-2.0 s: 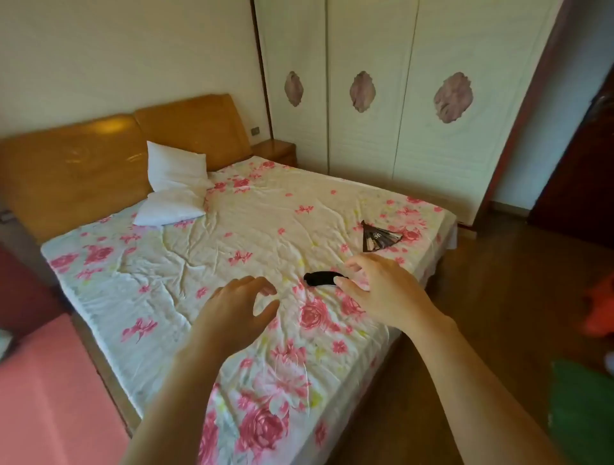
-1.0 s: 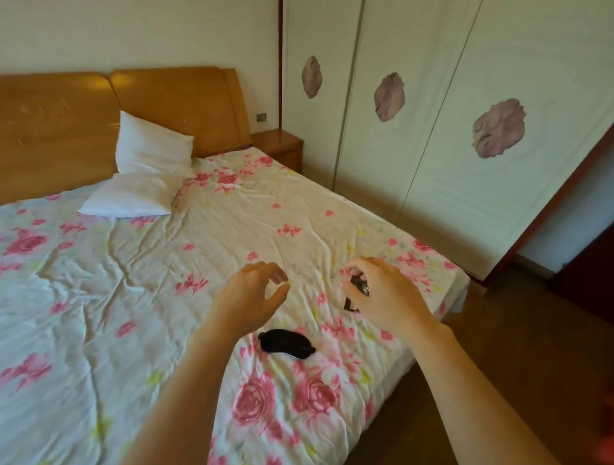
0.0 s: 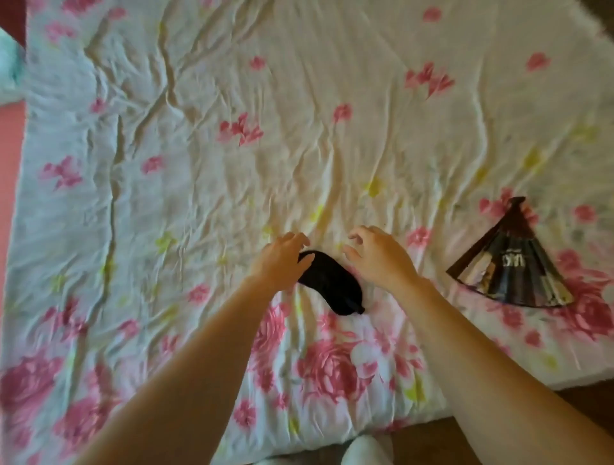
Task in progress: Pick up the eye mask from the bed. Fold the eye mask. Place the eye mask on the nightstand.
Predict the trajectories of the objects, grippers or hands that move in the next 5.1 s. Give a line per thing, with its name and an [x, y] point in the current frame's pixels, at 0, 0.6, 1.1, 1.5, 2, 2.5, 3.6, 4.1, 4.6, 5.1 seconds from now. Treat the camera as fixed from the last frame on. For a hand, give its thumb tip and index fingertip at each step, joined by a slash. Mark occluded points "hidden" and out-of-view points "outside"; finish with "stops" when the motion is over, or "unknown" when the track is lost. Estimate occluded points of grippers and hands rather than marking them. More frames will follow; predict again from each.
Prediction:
black and green eye mask: [331, 282] [328, 288] [353, 236] [393, 239] [417, 410] hidden hidden hidden hidden hidden
left hand: [311, 255]/[306, 246] [319, 270]/[304, 265] [316, 229]/[321, 227] [309, 240]/[310, 202] outside/[223, 292] unknown
right hand: [344, 245]/[350, 237] [329, 299]/[344, 291] [384, 239]/[390, 235] [481, 235]/[455, 218] outside/[556, 315] unknown

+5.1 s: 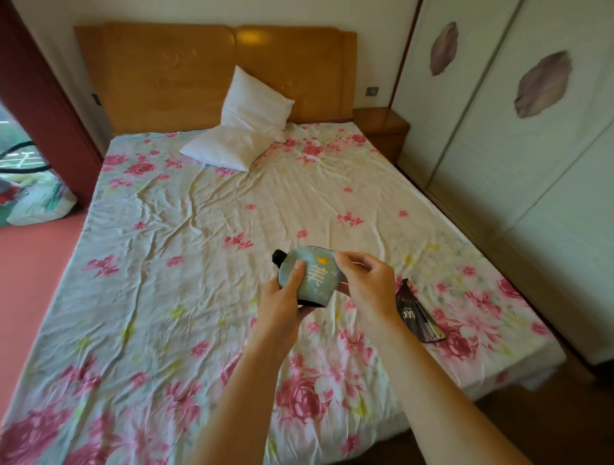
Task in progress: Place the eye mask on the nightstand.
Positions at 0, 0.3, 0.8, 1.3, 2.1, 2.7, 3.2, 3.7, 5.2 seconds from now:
black and green eye mask: [311, 275] [343, 269] [518, 290] outside outside outside outside outside [469, 81]
left hand: [304, 264]/[308, 266] [335, 254]/[334, 255] [519, 274]/[511, 276] outside outside outside outside outside [469, 73]/[463, 78]
right hand: [336, 255]/[335, 259] [380, 258]/[374, 261] [561, 296]/[547, 288] outside outside outside outside outside [477, 76]/[473, 76]

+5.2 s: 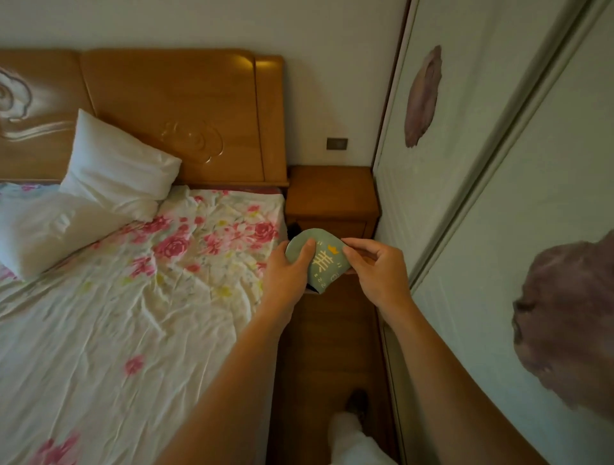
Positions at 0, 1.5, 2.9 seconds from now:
black and green eye mask: [318, 259] [315, 110] [320, 172]
left hand: [311, 240]/[310, 241] [314, 102]/[312, 107] [318, 169]/[313, 179]
right hand: [346, 247]/[342, 240] [327, 103]/[326, 102] [327, 165]/[325, 165]

